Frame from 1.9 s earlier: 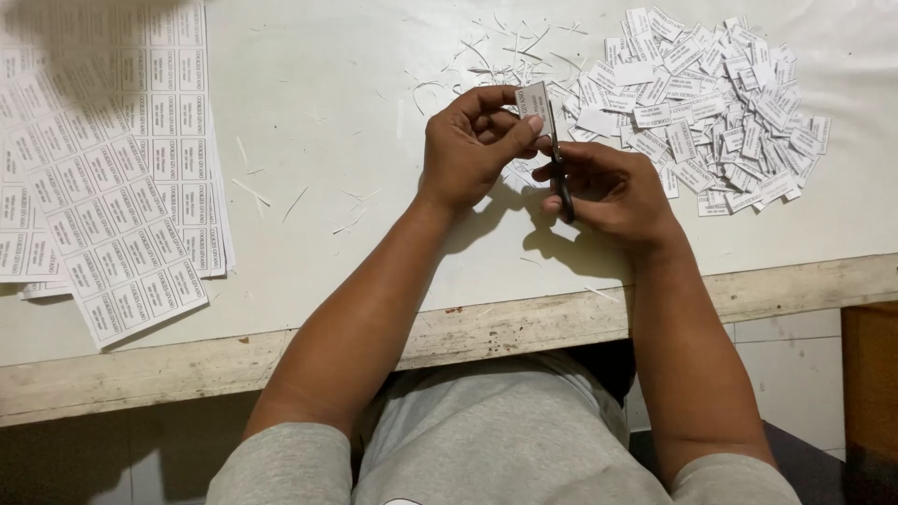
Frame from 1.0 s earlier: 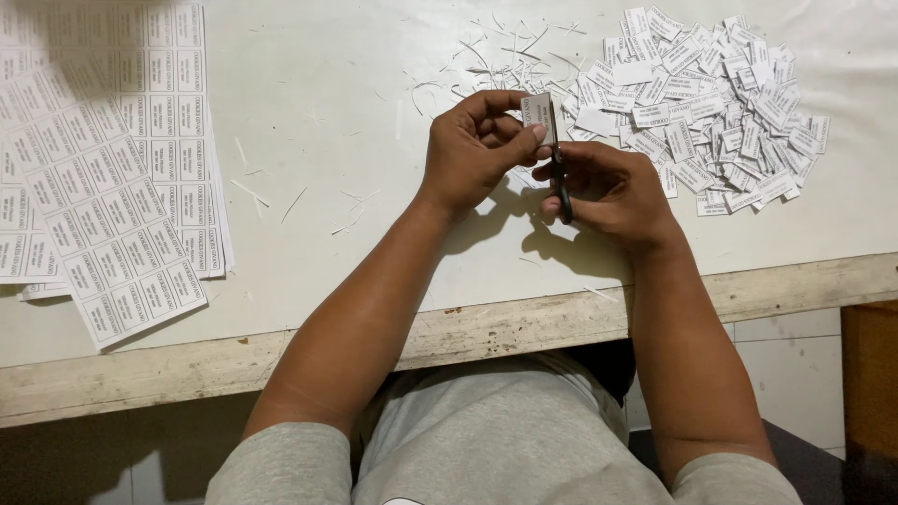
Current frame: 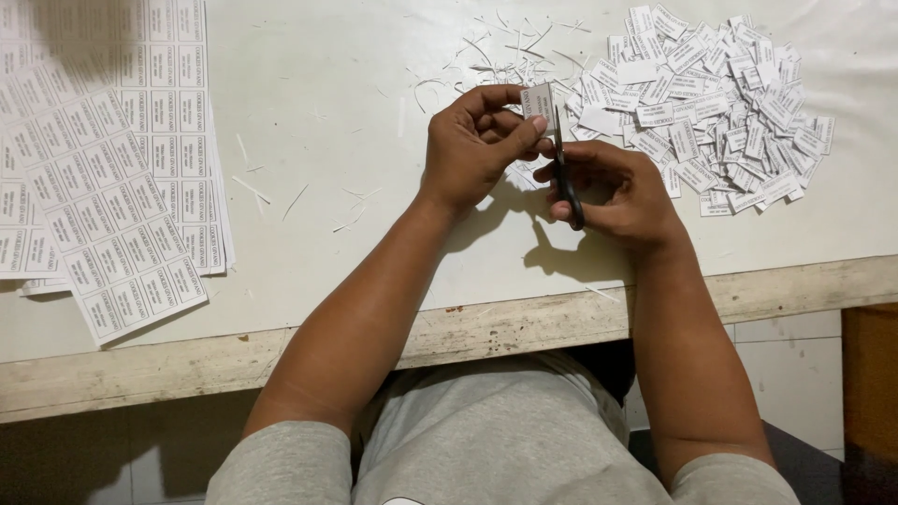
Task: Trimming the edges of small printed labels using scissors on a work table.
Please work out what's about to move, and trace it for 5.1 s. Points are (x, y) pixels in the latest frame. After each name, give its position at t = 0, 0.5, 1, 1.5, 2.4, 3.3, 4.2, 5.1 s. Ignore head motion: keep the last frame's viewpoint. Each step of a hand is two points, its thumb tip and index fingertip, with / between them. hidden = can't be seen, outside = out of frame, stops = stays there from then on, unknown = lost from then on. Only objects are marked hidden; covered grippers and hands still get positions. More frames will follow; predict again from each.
black-handled scissors: (560, 163) (559, 163) (559, 164) (561, 163) (563, 163) (595, 131) (633, 113) (631, 113)
small white printed label: (539, 109) (535, 106) (536, 106) (540, 115) (547, 128) (545, 113) (509, 79) (440, 37)
left hand: (542, 125)/(527, 102) (539, 124)/(524, 97) (539, 123)/(526, 98) (544, 129)/(533, 102) (550, 143)/(542, 107) (533, 116)/(528, 112) (496, 95)/(500, 92) (441, 70)/(435, 82)
right hand: (552, 211)/(551, 153) (551, 213)/(554, 155) (551, 212)/(553, 155) (550, 206)/(550, 153) (552, 206)/(559, 152) (569, 172)/(592, 123) (597, 144)/(631, 101) (592, 144)/(627, 102)

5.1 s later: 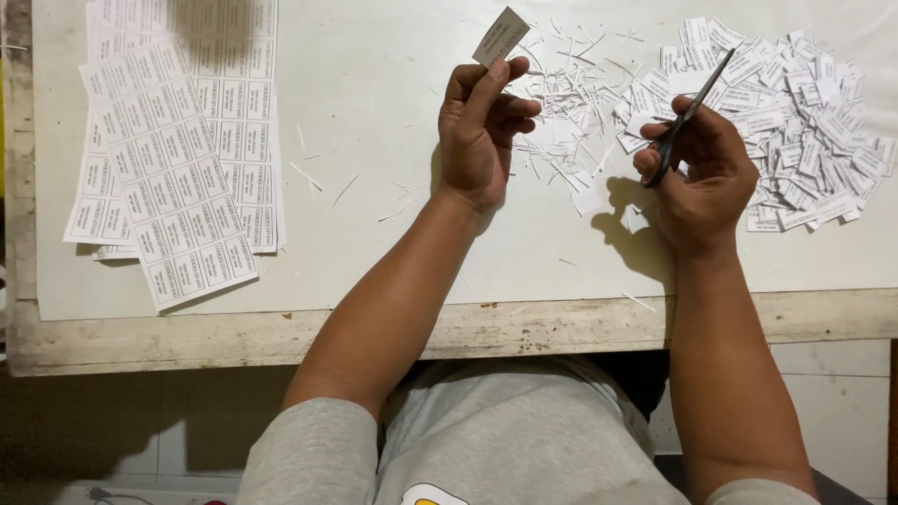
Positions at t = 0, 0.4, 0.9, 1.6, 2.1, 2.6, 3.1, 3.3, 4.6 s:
black-handled scissors: (683, 121) (697, 120) (844, 123) (842, 113) (828, 110) (828, 111) (816, 109) (813, 109) (600, 160)
small white printed label: (501, 38) (529, 75) (588, 130) hidden hidden hidden hidden hidden hidden
small white printed label: (586, 199) (586, 199) (586, 199) hidden hidden hidden (574, 177) (567, 171) (579, 102)
left hand: (499, 68)/(491, 81) (521, 88)/(502, 93) (580, 124)/(577, 115) (622, 131)/(640, 99) (590, 227)/(578, 197) (582, 196)/(579, 180) (583, 179)/(587, 168) (594, 175)/(583, 166) (579, 118)/(559, 98)
right hand: (640, 150)/(679, 109) (653, 144)/(695, 109) (826, 114)/(854, 106) (816, 107)/(849, 98) (796, 110)/(840, 94) (803, 105)/(834, 94) (785, 104)/(814, 93) (782, 104)/(815, 93) (576, 203)/(599, 141)

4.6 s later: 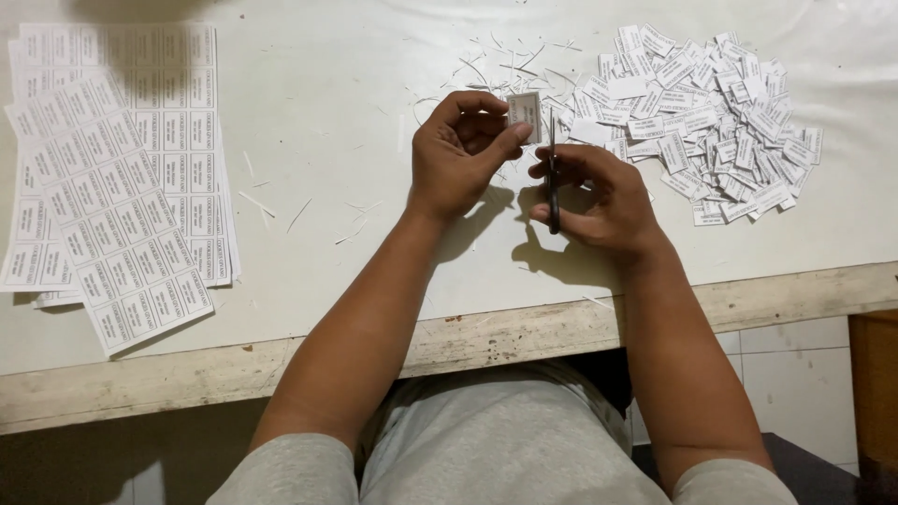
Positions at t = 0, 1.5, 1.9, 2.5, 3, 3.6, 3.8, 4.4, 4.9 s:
small white printed label: (523, 118) (524, 120) (526, 124) (531, 129) (536, 135) (527, 131) stops

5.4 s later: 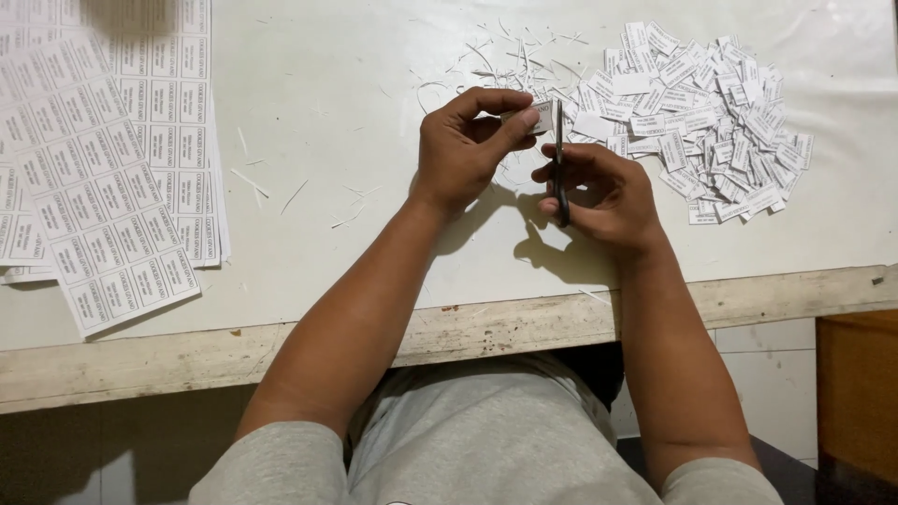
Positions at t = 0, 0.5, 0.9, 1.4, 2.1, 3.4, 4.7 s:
black-handled scissors: (558, 163) (558, 168) (557, 168) (557, 170) (555, 168) (605, 146) (604, 140)
small white printed label: (529, 119) (533, 126) (530, 125) (531, 131) (530, 131) (561, 165) (567, 160)
left hand: (534, 122)/(529, 105) (538, 128)/(534, 104) (536, 126)/(529, 99) (538, 128)/(536, 111) (537, 127)/(534, 112) (566, 173)/(575, 113) (559, 177)/(569, 150)
right hand: (542, 205)/(555, 152) (544, 213)/(556, 158) (544, 213)/(557, 157) (542, 214)/(550, 160) (541, 212)/(548, 161) (560, 182)/(600, 122) (561, 172)/(597, 109)

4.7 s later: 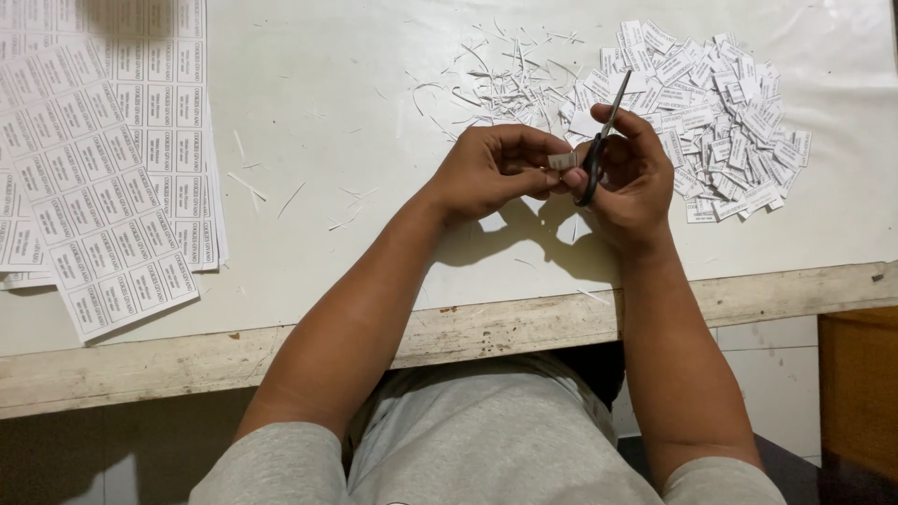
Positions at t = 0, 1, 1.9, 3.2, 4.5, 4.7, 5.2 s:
black-handled scissors: (600, 140) (557, 170) (552, 168) (559, 168) (569, 156) stops
small white printed label: (564, 161) (538, 117) (538, 117) (544, 130) (544, 124) (541, 117) (549, 121)
left hand: (556, 178)/(565, 151) (537, 132)/(529, 112) (535, 120)/(531, 118) (543, 133)/(539, 144) (539, 127)/(540, 136) (531, 120)/(538, 130) (538, 124)/(537, 120)
right hand: (558, 173)/(593, 109) (543, 217)/(545, 158) (540, 220)/(539, 160) (540, 222)/(542, 163) (544, 199)/(554, 143) (546, 204)/(554, 146) (545, 210)/(550, 151)

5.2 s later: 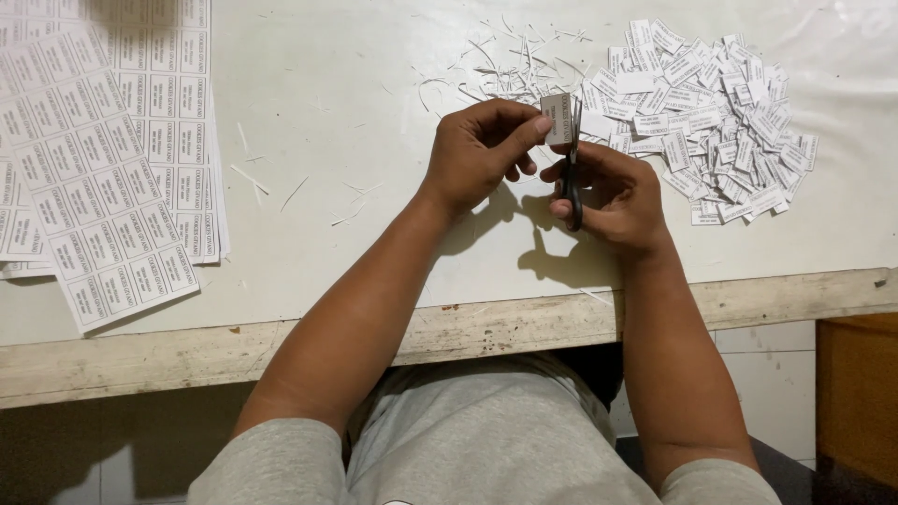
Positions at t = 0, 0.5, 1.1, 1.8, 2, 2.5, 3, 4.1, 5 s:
black-handled scissors: (572, 161) (578, 153) hidden hidden hidden (731, 117) (788, 128) (742, 107) (735, 104)
small white printed label: (557, 119) (546, 87) (805, 39) (838, 134) (826, 133) (645, 97) hidden hidden hidden
left hand: (546, 121)/(545, 117) (535, 101)/(529, 103) (732, 135)/(721, 121) (766, 217)/(752, 196) (756, 224)/(745, 192) (632, 121)/(622, 121) (633, 117)/(620, 61) (483, 210)/(486, 165) (544, 352)/(539, 277)
right hand: (550, 209)/(557, 149) (556, 191)/(563, 139) (573, 167)/(579, 169) (590, 144)/(593, 146) (602, 146)/(606, 148) (689, 126)/(730, 98) (769, 125)/(789, 111) (710, 107)/(737, 89) (708, 101)/(733, 83)

